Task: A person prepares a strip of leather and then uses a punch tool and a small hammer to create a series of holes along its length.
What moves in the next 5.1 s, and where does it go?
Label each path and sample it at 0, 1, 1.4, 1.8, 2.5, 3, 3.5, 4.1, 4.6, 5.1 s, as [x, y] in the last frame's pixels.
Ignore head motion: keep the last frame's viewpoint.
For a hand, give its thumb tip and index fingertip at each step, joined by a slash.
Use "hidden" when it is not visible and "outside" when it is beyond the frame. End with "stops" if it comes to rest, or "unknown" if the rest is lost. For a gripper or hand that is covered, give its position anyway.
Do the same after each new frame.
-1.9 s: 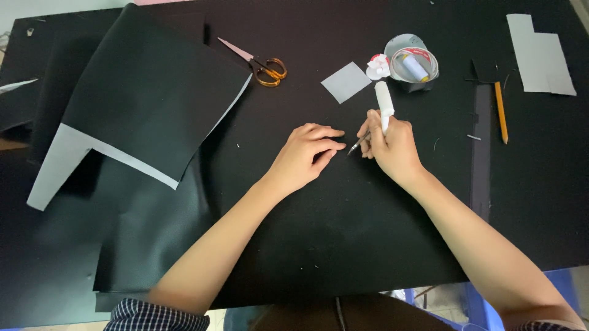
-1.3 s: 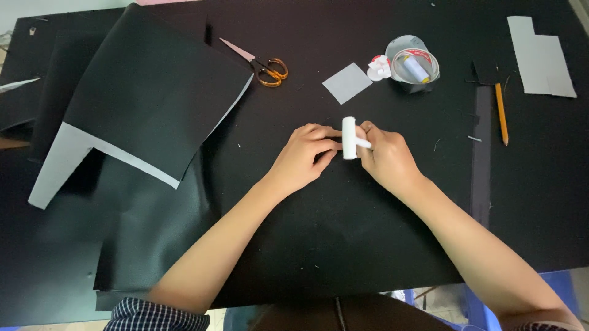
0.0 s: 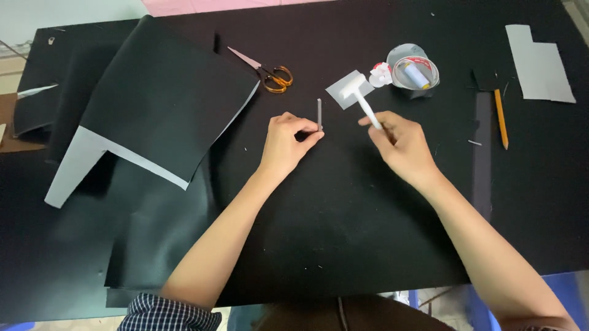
small white hammer: [364, 106] [344, 108] [380, 95] [338, 117] [406, 107] [343, 108] [355, 107] [344, 111] [381, 112] [352, 162]
thin metal punch tool: [319, 114] [317, 117] [316, 114] [317, 117] [318, 115] [317, 115] [316, 115] [316, 116] [333, 131] [360, 148]
left hand: [323, 134]/[321, 132] [318, 130]/[318, 128] [317, 129]/[316, 127] [316, 129]/[316, 127] [316, 129]/[317, 126] [317, 128]/[317, 126] [316, 128]/[315, 125] [317, 128]/[316, 126] [331, 144]/[330, 142] [344, 161]/[349, 161]
right hand: [375, 128]/[363, 125] [366, 137]/[358, 130] [389, 134]/[377, 131] [361, 145]/[363, 149] [402, 141]/[387, 138] [366, 138]/[365, 142] [368, 141]/[372, 147] [365, 144]/[366, 147] [382, 136]/[375, 131] [357, 153]/[357, 159]

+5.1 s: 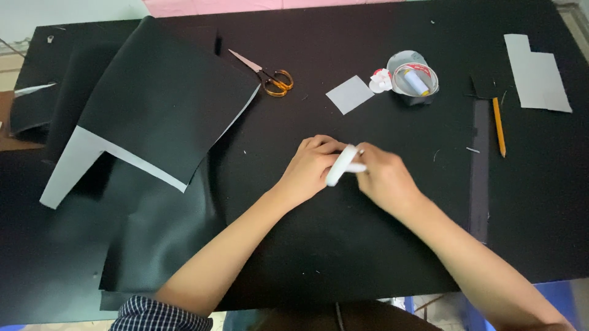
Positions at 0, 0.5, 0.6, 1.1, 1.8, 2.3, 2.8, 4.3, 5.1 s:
small white hammer: [352, 167] [359, 156] [380, 131] [377, 134] [397, 117] [382, 132] [379, 137] [353, 154] [364, 117]
thin metal punch tool: [360, 154] [359, 156] [359, 156] [358, 156] [366, 148] [363, 154] [362, 154] [362, 143] [317, 120]
left hand: [344, 166]/[348, 167] [337, 164]/[342, 166] [340, 163]/[347, 164] [340, 163]/[348, 163] [341, 162]/[351, 162] [341, 163]/[351, 162] [341, 162]/[350, 162] [360, 166]/[361, 155] [320, 133]/[319, 131]
right hand: [356, 159]/[356, 165] [361, 154]/[366, 161] [371, 141]/[362, 153] [370, 139]/[363, 154] [383, 122]/[365, 144] [376, 132]/[365, 148] [370, 136]/[366, 153] [357, 148]/[365, 163] [378, 136]/[370, 140]

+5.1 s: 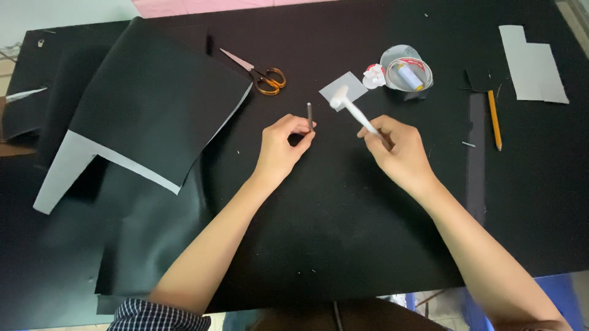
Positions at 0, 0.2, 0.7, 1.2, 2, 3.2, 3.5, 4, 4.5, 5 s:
small white hammer: [356, 113] [349, 108] [335, 123] [339, 118] [356, 106] [346, 111] [348, 112] [335, 127] [342, 116] [360, 108]
thin metal punch tool: [310, 118] [312, 120] [315, 127] stops
left hand: [313, 131]/[312, 128] [314, 132]/[313, 130] [316, 133]/[313, 130] [316, 134]/[316, 129] [317, 135]/[316, 131] [316, 134]/[315, 132] [316, 135]/[315, 133] [316, 134]/[313, 131] [316, 135]/[315, 131] [322, 141]/[318, 139]
right hand: [371, 132]/[363, 137] [366, 134]/[352, 128] [357, 145]/[354, 148] [362, 143]/[359, 144] [374, 135]/[368, 137] [369, 139]/[367, 138] [370, 138]/[367, 138] [359, 143]/[359, 143] [367, 141]/[364, 139] [375, 138]/[370, 124]

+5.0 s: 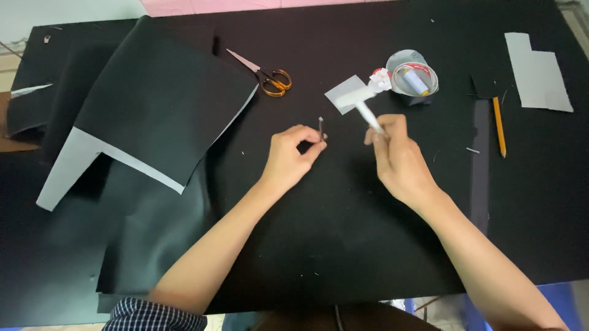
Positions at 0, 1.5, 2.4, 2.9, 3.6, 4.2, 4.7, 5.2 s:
small white hammer: [366, 112] [360, 135] [337, 159] [347, 140] [350, 136] [340, 143] [346, 144] [352, 136]
thin metal punch tool: [321, 131] [350, 144] [346, 142] [352, 134] [356, 133] [350, 136] [353, 137] [358, 133]
left hand: [327, 144]/[323, 142] [337, 158]/[341, 156] [334, 160]/[337, 158] [334, 160]/[335, 157] [335, 160]/[339, 156] [331, 160]/[332, 156] [335, 158]/[335, 153] [336, 156]/[336, 154]
right hand: [380, 142]/[375, 129] [356, 140]/[355, 154] [344, 145]/[351, 161] [345, 140]/[349, 153] [347, 139]/[350, 150] [342, 141]/[347, 151] [345, 142]/[348, 152] [347, 141]/[350, 151]

